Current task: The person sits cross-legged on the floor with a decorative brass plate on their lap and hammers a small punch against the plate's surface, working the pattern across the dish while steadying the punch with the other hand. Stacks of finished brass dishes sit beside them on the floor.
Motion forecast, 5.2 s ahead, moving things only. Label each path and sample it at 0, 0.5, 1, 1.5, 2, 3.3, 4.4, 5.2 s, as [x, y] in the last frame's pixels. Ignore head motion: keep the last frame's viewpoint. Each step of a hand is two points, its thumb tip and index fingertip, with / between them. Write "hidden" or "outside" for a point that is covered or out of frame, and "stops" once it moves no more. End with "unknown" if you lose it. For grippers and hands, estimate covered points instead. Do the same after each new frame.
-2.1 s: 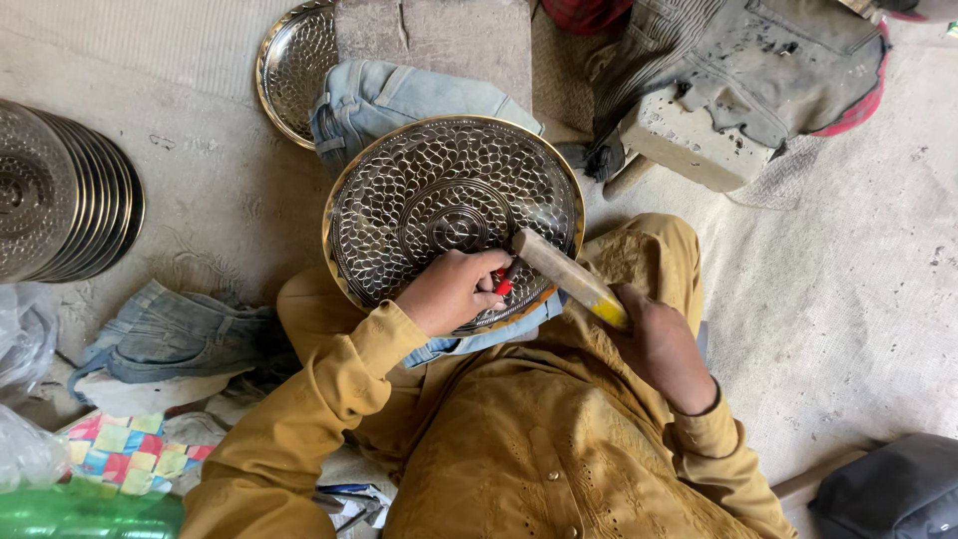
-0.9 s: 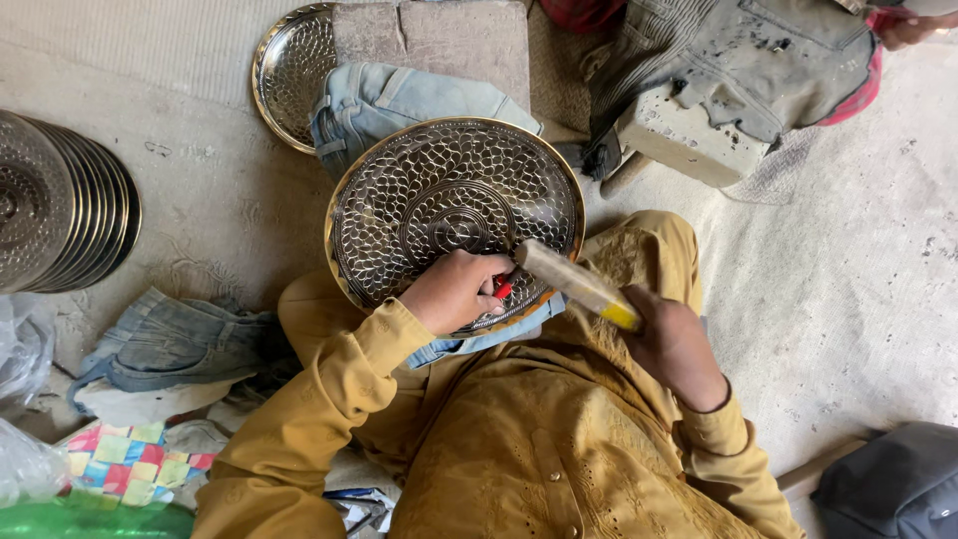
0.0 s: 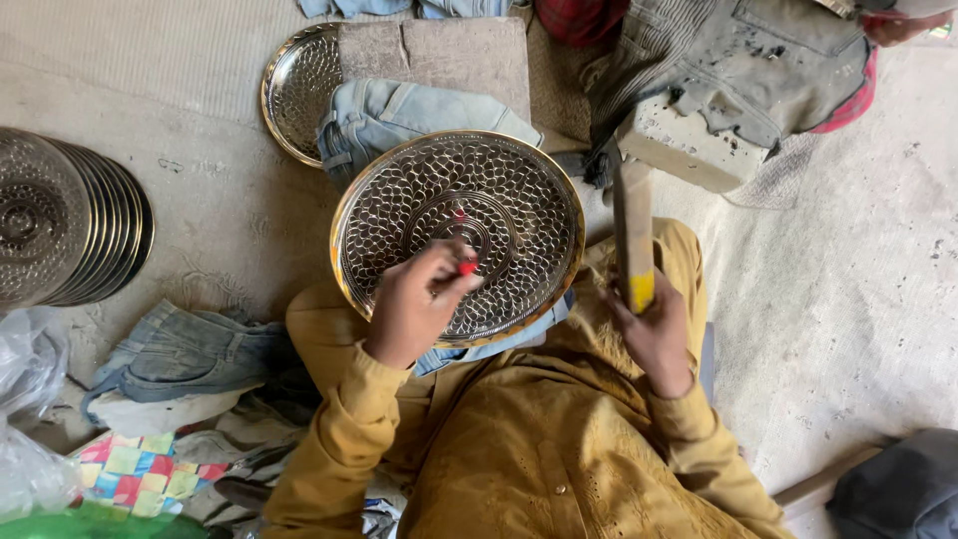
small metal punch with red band: [467, 268] [472, 291] [533, 268] [534, 261] [535, 263] [538, 269] [536, 277] [535, 282]
wooden mallet stick with yellow tape: [635, 237] [645, 165] [638, 216] [599, 233] [613, 211] [625, 216] [622, 239] [606, 262]
left hand: [478, 281]/[472, 258] [479, 295]/[469, 279] [542, 283]/[533, 249] [540, 276]/[532, 244] [543, 281]/[535, 245] [541, 284]/[537, 249] [538, 289]/[540, 260] [535, 294]/[538, 265]
right hand: [600, 293]/[611, 280] [583, 204]/[593, 185] [629, 278]/[633, 229] [650, 261]/[640, 212] [656, 252]/[644, 206] [661, 258]/[661, 211] [663, 269]/[661, 223] [659, 283]/[648, 246]

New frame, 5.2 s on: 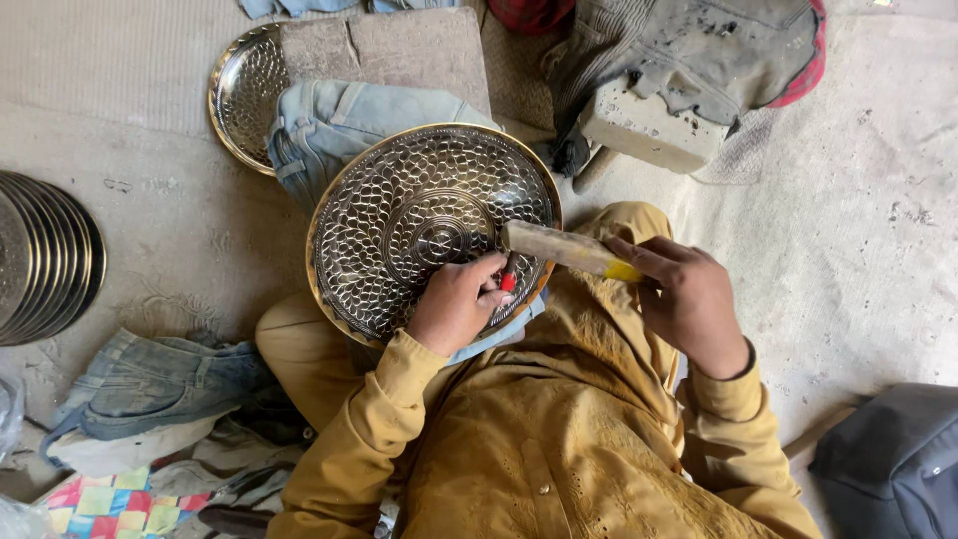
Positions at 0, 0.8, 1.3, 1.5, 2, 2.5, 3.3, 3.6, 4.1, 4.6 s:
small metal punch with red band: [507, 280] [507, 285] [506, 289] [503, 288] [503, 292] [502, 295] [481, 290] [408, 321] [426, 347] [494, 292]
wooden mallet stick with yellow tape: [576, 255] [610, 222] [577, 265] [573, 266] [588, 261] [609, 242] [606, 275] [581, 243] [610, 191] [649, 282]
left hand: [509, 292]/[509, 263] [508, 297]/[513, 272] [507, 301]/[509, 275] [506, 301]/[506, 278] [501, 302]/[502, 284] [493, 303]/[506, 280] [483, 300]/[482, 281] [424, 329]/[401, 309] [440, 352]/[422, 340] [505, 306]/[495, 281]
right hand: [631, 271]/[617, 235] [632, 278]/[622, 241] [627, 288]/[615, 247] [625, 289]/[615, 247] [620, 291]/[618, 256] [620, 290]/[620, 260] [620, 313]/[626, 275] [558, 296]/[570, 277] [562, 248]/[578, 233] [599, 308]/[611, 303]

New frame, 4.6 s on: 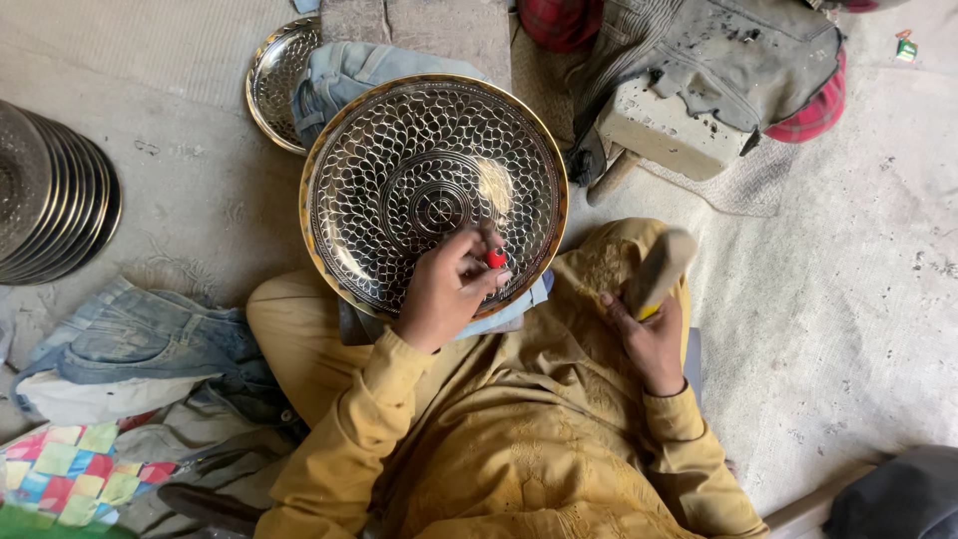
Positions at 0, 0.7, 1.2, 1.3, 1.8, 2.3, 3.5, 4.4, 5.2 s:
small metal punch with red band: [495, 258] [508, 248] [510, 252] [510, 252] [512, 256] [511, 259] [510, 268] [507, 274] [502, 279]
wooden mallet stick with yellow tape: [657, 275] [572, 218] [593, 191] [577, 221] [590, 199] [585, 212] [598, 193] [574, 238] [598, 216]
left hand: [505, 274]/[498, 245] [511, 264]/[512, 223] [515, 269]/[516, 230] [514, 271]/[515, 231] [513, 274]/[516, 237] [511, 279]/[516, 245] [508, 285]/[515, 259] [505, 292]/[511, 264] [499, 299]/[509, 268]
right hand: [604, 299]/[616, 296] [620, 245]/[624, 227] [627, 247]/[630, 225] [629, 250]/[628, 226] [629, 245]/[631, 223] [621, 259]/[617, 232] [608, 258]/[604, 225] [597, 281]/[595, 249] [590, 278]/[600, 254]

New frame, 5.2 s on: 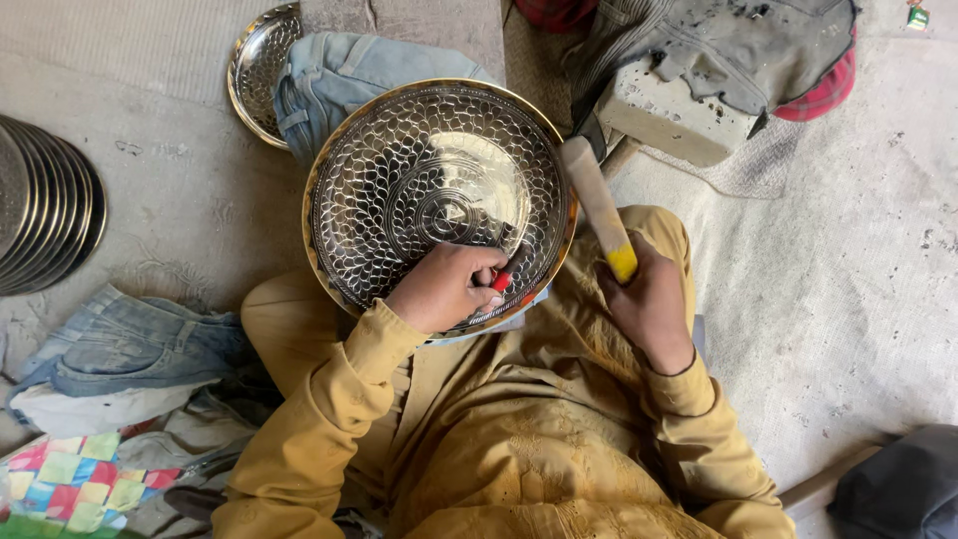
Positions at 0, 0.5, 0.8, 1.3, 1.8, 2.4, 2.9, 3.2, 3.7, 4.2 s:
large patterned brass plate: [440, 207] [440, 207] [440, 207] [436, 211] [420, 191] stops
small metal punch with red band: [501, 280] [499, 284] [497, 286] [434, 265] [461, 246] [506, 244] [506, 243] [508, 245] stops
wooden mallet stick with yellow tape: [600, 211] [556, 254] [585, 225] [585, 210] [616, 141] [599, 180] [593, 197] [598, 168] [576, 213] [586, 191]
left hand: [499, 301]/[508, 269] [494, 302]/[504, 274] [492, 300]/[503, 275] [430, 269]/[425, 259] [476, 263]/[461, 234] [512, 262]/[508, 228] [512, 264]/[508, 221] [511, 266]/[511, 223] stops
right hand: [592, 276]/[602, 251] [585, 288]/[594, 255] [591, 282]/[601, 251] [541, 267]/[551, 256] [549, 201]/[564, 182] [613, 244]/[624, 184] [635, 230]/[626, 173] [639, 242]/[622, 183] [634, 243]/[615, 187] [632, 239]/[617, 179]

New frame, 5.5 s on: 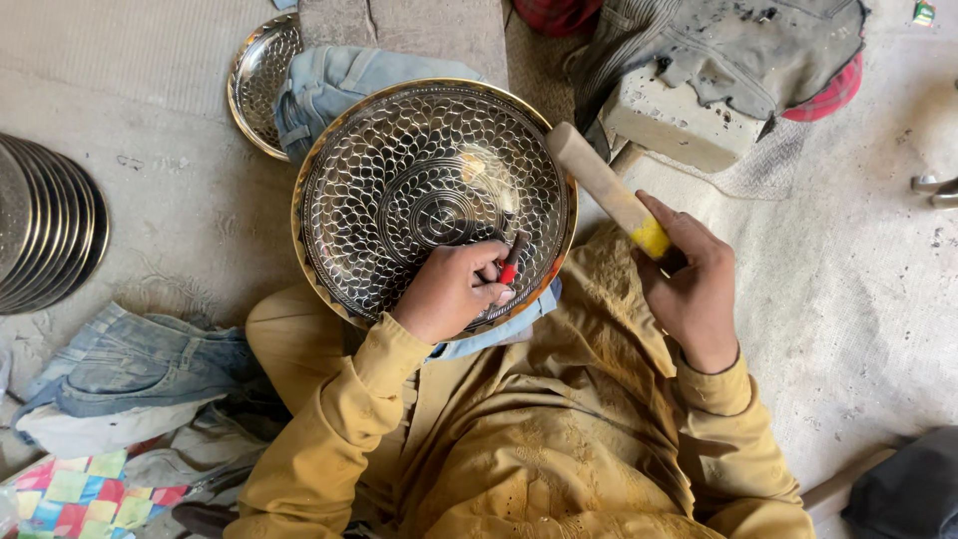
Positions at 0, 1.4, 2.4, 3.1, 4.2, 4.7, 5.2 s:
small metal punch with red band: [507, 273] [502, 278] [499, 285] [492, 288] stops
wooden mallet stick with yellow tape: [611, 193] [581, 246] [603, 229] [579, 284] [592, 277] [574, 293] [578, 289]
left hand: [507, 294]/[513, 264] [496, 293]/[505, 266] [496, 306]/[505, 280] [489, 303]/[496, 280] [490, 305]/[499, 266] [490, 308]/[498, 274] [484, 311]/[497, 274]
right hand: [638, 260]/[623, 216] [632, 276]/[619, 237] [635, 288]/[621, 244] [621, 317]/[625, 276] [593, 356]/[593, 320] [610, 350]/[611, 323] [611, 343]/[607, 308]

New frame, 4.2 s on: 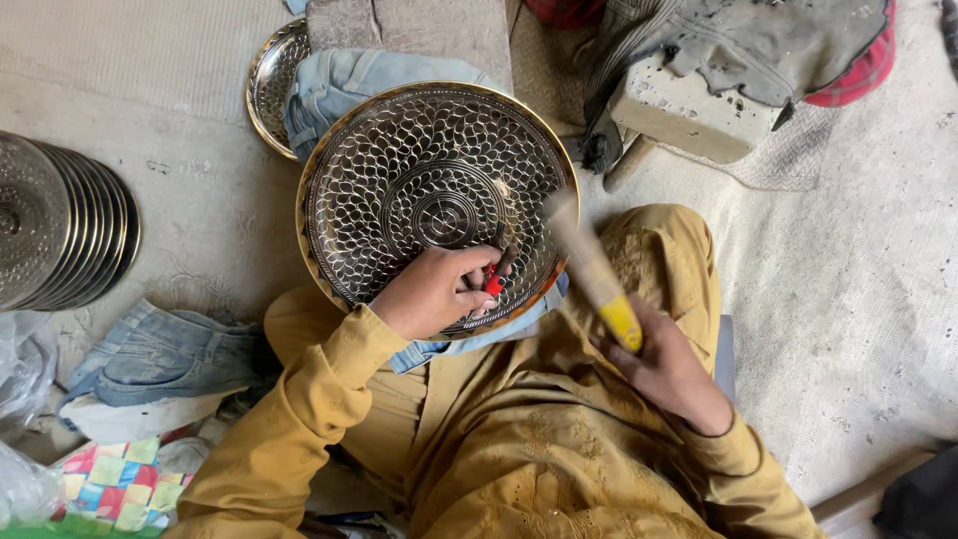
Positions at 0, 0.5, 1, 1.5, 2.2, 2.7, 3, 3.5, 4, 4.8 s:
small metal punch with red band: [494, 283] [492, 285] [489, 289] [486, 288] [484, 293] [481, 297] [480, 297] [474, 299] [469, 301] [444, 239]
wooden mallet stick with yellow tape: [596, 273] [579, 289] [582, 285] [618, 267] [594, 289] [573, 304] [593, 283] [568, 310] [558, 315] [633, 231]
left hand: [492, 301]/[500, 262] [491, 304]/[499, 270] [485, 307]/[499, 270] [481, 309]/[497, 271] [477, 309]/[497, 275] [470, 313]/[490, 283] [472, 316]/[490, 287] [468, 324]/[482, 292] [465, 318]/[477, 288] [464, 255]/[446, 231]
right hand: [596, 351]/[597, 316] [614, 346]/[617, 318] [615, 339]/[612, 304] [613, 342]/[614, 308] [608, 366]/[605, 311] [601, 361]/[597, 335] [596, 367]/[595, 339] [594, 364]/[593, 337] [596, 373]/[590, 345] [625, 311]/[645, 272]

